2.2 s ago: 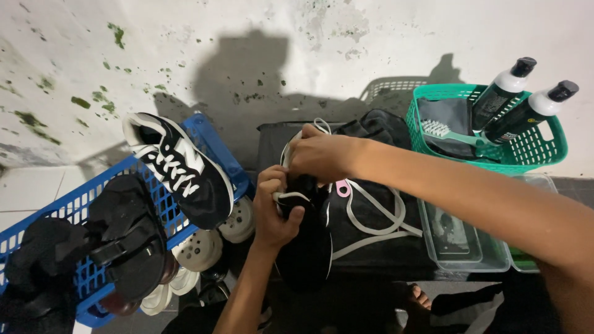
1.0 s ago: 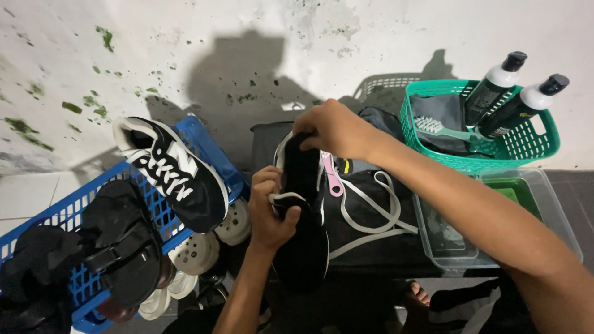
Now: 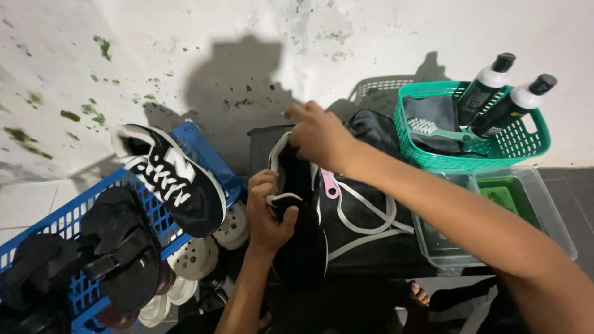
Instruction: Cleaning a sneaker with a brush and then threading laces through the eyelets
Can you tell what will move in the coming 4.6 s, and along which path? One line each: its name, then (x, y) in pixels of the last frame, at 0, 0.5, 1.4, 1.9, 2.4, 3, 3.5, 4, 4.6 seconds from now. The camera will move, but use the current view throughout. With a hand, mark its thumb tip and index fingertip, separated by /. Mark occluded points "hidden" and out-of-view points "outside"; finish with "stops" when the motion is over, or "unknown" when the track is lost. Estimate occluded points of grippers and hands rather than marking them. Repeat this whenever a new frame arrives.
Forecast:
left hand: (299, 210)/(277, 194) (299, 211)/(277, 195) (299, 208)/(277, 197) (302, 211)/(279, 195) (305, 211)/(281, 198) (307, 207)/(284, 197) (307, 207)/(283, 198) (304, 202)/(282, 197) (310, 180)/(284, 163)
right hand: (295, 151)/(294, 145) (302, 174)/(299, 157) (294, 145)/(295, 144) (298, 140)/(294, 150) (293, 144)/(289, 149) (290, 139)/(291, 143) (289, 157)/(295, 164) (306, 161)/(298, 163) (317, 200)/(319, 184)

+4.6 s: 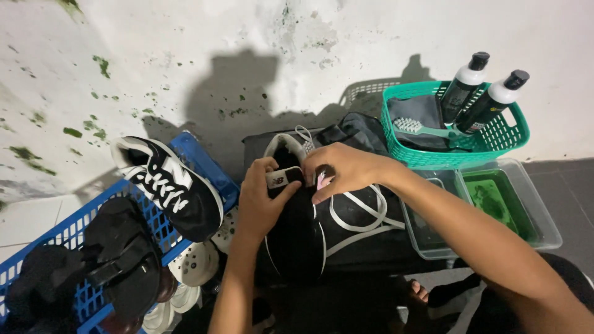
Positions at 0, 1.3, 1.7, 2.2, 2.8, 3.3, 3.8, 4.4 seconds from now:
black sneaker being laced: (294, 208) (290, 206) (287, 202) (285, 200) (287, 202) (286, 201) (286, 201) (301, 197)
white shoelace: (358, 216) (358, 216) (358, 216) (358, 216) (364, 203) (369, 219) (367, 222) (371, 192)
left hand: (300, 181)/(275, 166) (289, 171)/(285, 167) (284, 171)/(280, 166) (304, 191)/(285, 178) (300, 197)/(289, 171) (330, 198)/(320, 200) (310, 188)/(294, 172) (297, 179)/(297, 175)
right hand: (307, 200)/(309, 185) (292, 191)/(292, 164) (288, 201)/(279, 153) (331, 208)/(328, 192) (334, 245)/(336, 238) (353, 200)/(353, 201) (337, 198)/(338, 203) (327, 204)/(320, 206)

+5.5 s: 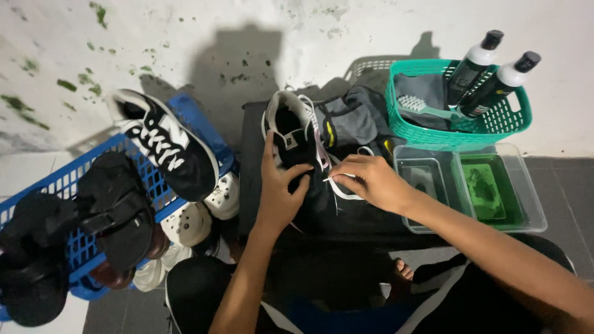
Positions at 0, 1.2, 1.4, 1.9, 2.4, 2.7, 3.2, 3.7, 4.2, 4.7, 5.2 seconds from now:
white shoelace: (343, 186) (364, 162) (364, 162) (367, 161) (359, 162) (365, 160) (365, 157) (363, 155) (365, 155) (360, 193) (357, 195)
left hand: (305, 175)/(312, 167) (313, 184)/(315, 178) (314, 184)/(315, 179) (319, 187)/(318, 180) (320, 189)/(318, 180) (319, 188)/(316, 179) (312, 182)/(314, 176) (315, 180)/(315, 178) (320, 181)/(317, 175) (316, 166)/(317, 183) (315, 162)/(312, 179)
right hand: (334, 175)/(329, 178) (331, 180)/(336, 188) (330, 181)/(336, 188) (329, 179)/(338, 190) (339, 182)/(340, 187) (334, 186)/(338, 193) (329, 180)/(335, 181) (325, 183)/(332, 183) (321, 178)/(323, 167) (330, 174)/(323, 170) (329, 178)/(322, 170)

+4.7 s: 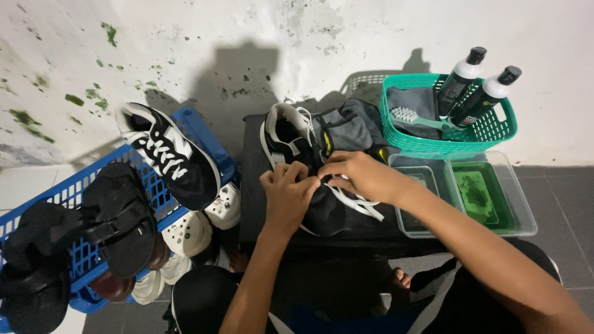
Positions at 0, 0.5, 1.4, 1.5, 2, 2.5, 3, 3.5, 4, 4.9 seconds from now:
white shoelace: (355, 200) (352, 203) (350, 202) (350, 202) (349, 202) (354, 206) (345, 199) (349, 200) (358, 197) (338, 203)
left hand: (313, 176)/(314, 192) (311, 171)/(309, 188) (309, 169)/(304, 177) (306, 170)/(302, 177) (311, 173)/(306, 176) (301, 165)/(298, 167) (294, 171)/(275, 147) (307, 177)/(280, 143) (301, 181)/(272, 151) (286, 187)/(279, 164)
right hand: (326, 183)/(319, 179) (326, 186)/(319, 179) (321, 180)/(322, 179) (320, 180)/(321, 178) (319, 182)/(318, 179) (310, 182)/(309, 173) (312, 169)/(304, 167) (315, 175)/(309, 175) (314, 175)/(307, 173) (309, 184)/(304, 181)

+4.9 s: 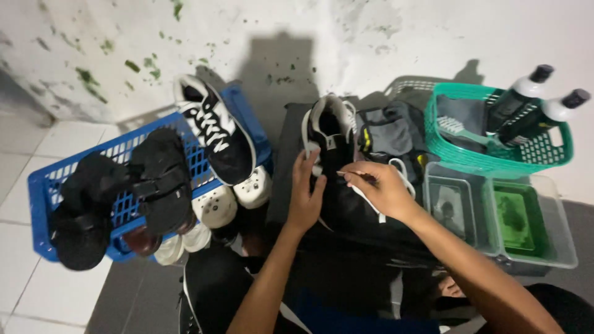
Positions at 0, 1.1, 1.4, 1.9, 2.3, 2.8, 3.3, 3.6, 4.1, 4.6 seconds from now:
white shoelace: (371, 198) (400, 179) (404, 180) (394, 172) (376, 191) (368, 194) (392, 169) (395, 169) (364, 187) (362, 183)
left hand: (322, 175)/(319, 151) (337, 183)/(341, 168) (361, 200)/(347, 164) (328, 191)/(343, 174) (331, 190)/(339, 178) (354, 206)/(340, 178) (351, 196)/(342, 174) (354, 187)/(343, 168) (354, 173)/(341, 159) (347, 167)/(346, 165)
right hand: (345, 175)/(341, 171) (337, 164)/(330, 163) (334, 160)/(329, 154) (349, 171)/(346, 169) (349, 172)/(344, 176) (330, 152)/(326, 149) (330, 172)/(327, 166) (334, 173)/(333, 168) (340, 158)/(342, 152) (352, 159)/(356, 151)

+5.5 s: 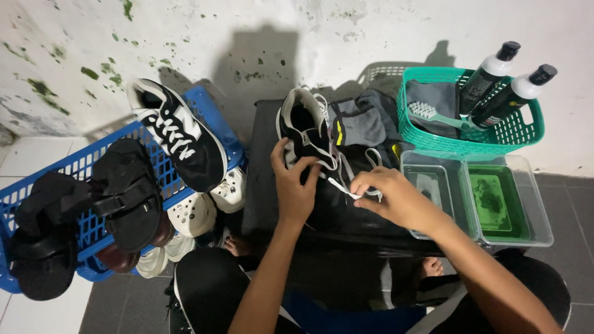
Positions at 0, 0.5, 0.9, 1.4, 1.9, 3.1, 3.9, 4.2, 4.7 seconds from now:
white shoelace: (347, 183) (351, 189) (351, 199) (351, 193) (352, 190) (350, 191) (357, 212) stops
left hand: (317, 162)/(316, 161) (317, 163)/(314, 161) (322, 164)/(318, 161) (327, 170)/(321, 170) (326, 168)/(323, 168) (319, 171)/(312, 155) (311, 182)/(314, 173) stops
right hand: (356, 204)/(356, 195) (359, 237)/(359, 242) (329, 167)/(334, 165) (326, 145)/(318, 151) (333, 134)/(318, 128) (324, 135)/(298, 126) (321, 172)/(329, 171) (318, 178)/(320, 177) (312, 179)/(313, 176)

